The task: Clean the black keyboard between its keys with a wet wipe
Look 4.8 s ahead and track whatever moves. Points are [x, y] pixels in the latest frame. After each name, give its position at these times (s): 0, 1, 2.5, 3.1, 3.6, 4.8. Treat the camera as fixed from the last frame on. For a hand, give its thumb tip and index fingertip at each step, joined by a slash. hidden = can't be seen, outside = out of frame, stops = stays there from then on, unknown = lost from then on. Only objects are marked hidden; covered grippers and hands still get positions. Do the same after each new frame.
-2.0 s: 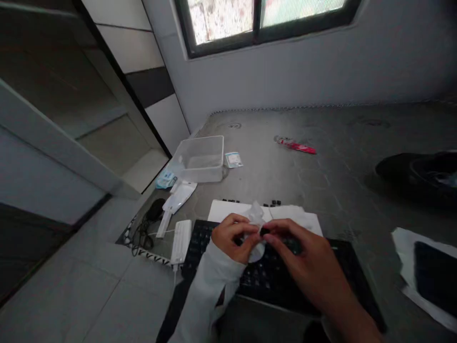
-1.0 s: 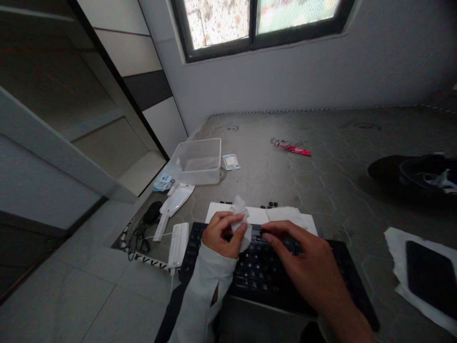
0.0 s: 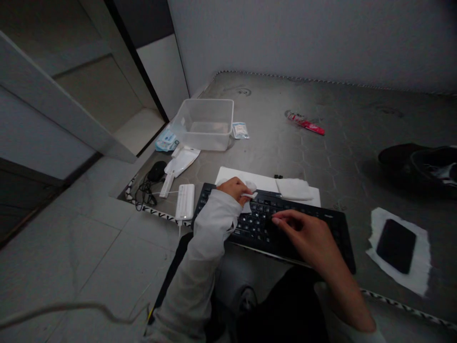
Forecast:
black keycap: [273, 218] [258, 229] [258, 231] hidden hidden hidden
right hand: [275, 220]/[272, 221] [262, 226]/[258, 230] [261, 237]/[258, 230] [264, 241]/[261, 229] [263, 239]/[260, 228] [262, 238]/[256, 229]

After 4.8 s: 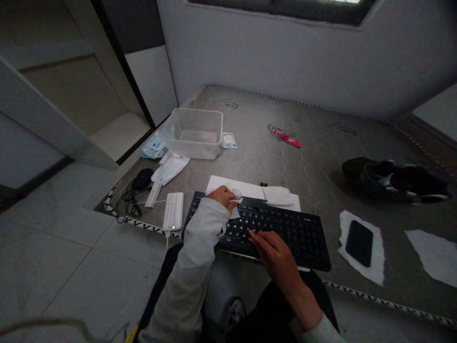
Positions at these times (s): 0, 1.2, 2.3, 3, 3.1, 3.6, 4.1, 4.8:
white wet wipe: [235, 202] [235, 201] [230, 201] [235, 202] [237, 201] [239, 194] [247, 193] [270, 197]
black keycap: hidden hidden hidden hidden [258, 181] [279, 159] [267, 192] hidden
left hand: [236, 203]/[237, 200] [234, 203]/[236, 200] [229, 201]/[231, 199] [235, 201]/[238, 200] [236, 201]/[239, 200] [236, 189]/[235, 189] [247, 186]/[241, 186] [265, 196]/[263, 185]
right hand: [253, 242]/[247, 234] [255, 247]/[244, 241] [286, 176]/[285, 180] [264, 181]/[260, 182] [263, 180]/[260, 181] [282, 159]/[280, 160] [271, 195]/[270, 197] [272, 193]/[268, 194]

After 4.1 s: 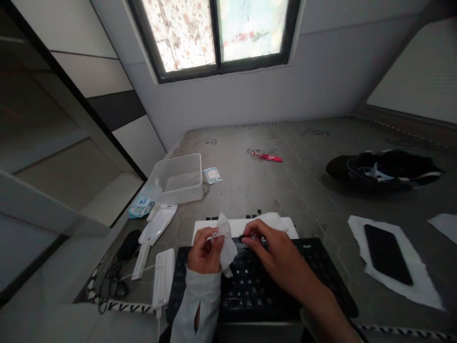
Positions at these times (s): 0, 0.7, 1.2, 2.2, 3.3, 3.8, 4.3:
white wet wipe: [226, 243] [246, 243] [245, 249] [230, 259] [234, 257] [245, 265] [249, 268]
left hand: [222, 237]/[221, 234] [241, 244]/[239, 229] [239, 242]/[237, 237] [232, 240]/[226, 249] [234, 241]/[219, 253] [244, 258]/[233, 259] [249, 251]/[242, 248]
right hand: [247, 241]/[246, 244] [245, 240]/[240, 243] [251, 243]/[246, 240] [237, 258]/[227, 238] [241, 249]/[233, 252] [242, 254]/[238, 255] [246, 247]/[246, 253]

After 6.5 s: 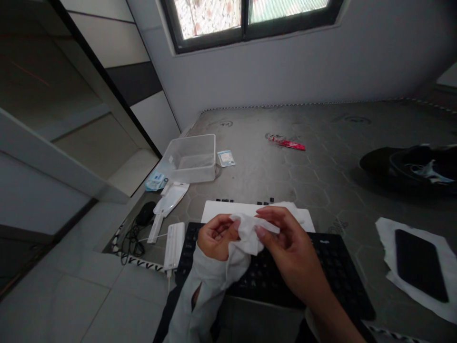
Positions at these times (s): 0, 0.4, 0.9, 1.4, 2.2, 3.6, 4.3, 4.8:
white wet wipe: [246, 238] [248, 236] [248, 241] [254, 239] [249, 233] [239, 248] stops
black keycap: hidden hidden hidden hidden [275, 214] [257, 272] stops
left hand: [245, 221]/[236, 221] [248, 224]/[239, 224] [248, 227]/[244, 223] [256, 231]/[244, 231] [243, 224]/[241, 223] [233, 251]/[238, 242] stops
right hand: [259, 226]/[258, 216] [254, 233]/[247, 223] [256, 233]/[253, 227] [257, 234]/[243, 219] [272, 220]/[271, 209] [261, 280]/[259, 273] [262, 279]/[259, 274] [258, 277]/[260, 281]

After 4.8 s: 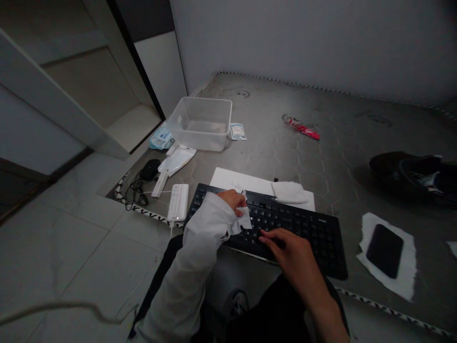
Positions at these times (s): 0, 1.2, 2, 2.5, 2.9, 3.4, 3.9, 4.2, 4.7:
white wet wipe: [243, 214] [239, 202] [251, 205] [252, 205] [251, 207] [245, 203] [243, 193] [270, 194] [275, 204]
black keycap: hidden hidden [276, 179] [276, 181] [283, 175] [282, 175] [284, 163] hidden hidden
left hand: [239, 215]/[242, 207] [235, 199]/[235, 190] [246, 195]/[252, 194] [247, 193]/[252, 192] [246, 193]/[251, 192] [241, 189]/[247, 185] [240, 177]/[229, 160] [264, 188]/[244, 160] [267, 197]/[269, 190]
right hand: [262, 236]/[261, 239] [310, 218]/[308, 219] [279, 178]/[279, 178] [278, 178]/[277, 179] [286, 176]/[284, 175] [284, 175]/[284, 177] [289, 164]/[286, 167] [272, 197]/[268, 199] [285, 196]/[277, 201]

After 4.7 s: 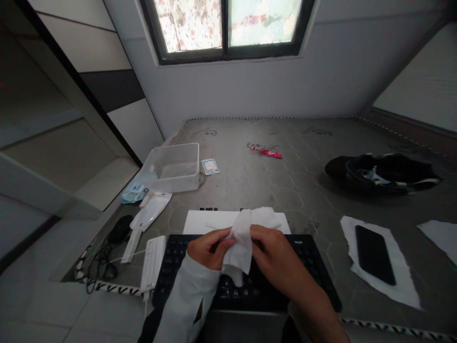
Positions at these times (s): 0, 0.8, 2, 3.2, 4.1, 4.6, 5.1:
white wet wipe: [239, 246] [236, 260] [248, 266] [234, 232] [238, 246] [243, 242] [237, 242]
left hand: [232, 239]/[234, 230] [231, 235]/[228, 223] [242, 239]/[239, 233] [228, 234]/[227, 225] [233, 243]/[228, 243] [242, 245]/[230, 235] [231, 233]/[230, 231]
right hand: [244, 235]/[238, 243] [238, 240]/[232, 224] [242, 236]/[240, 237] [242, 239]/[236, 223] [240, 246]/[234, 236] [255, 254]/[248, 272] [247, 229]/[242, 230]

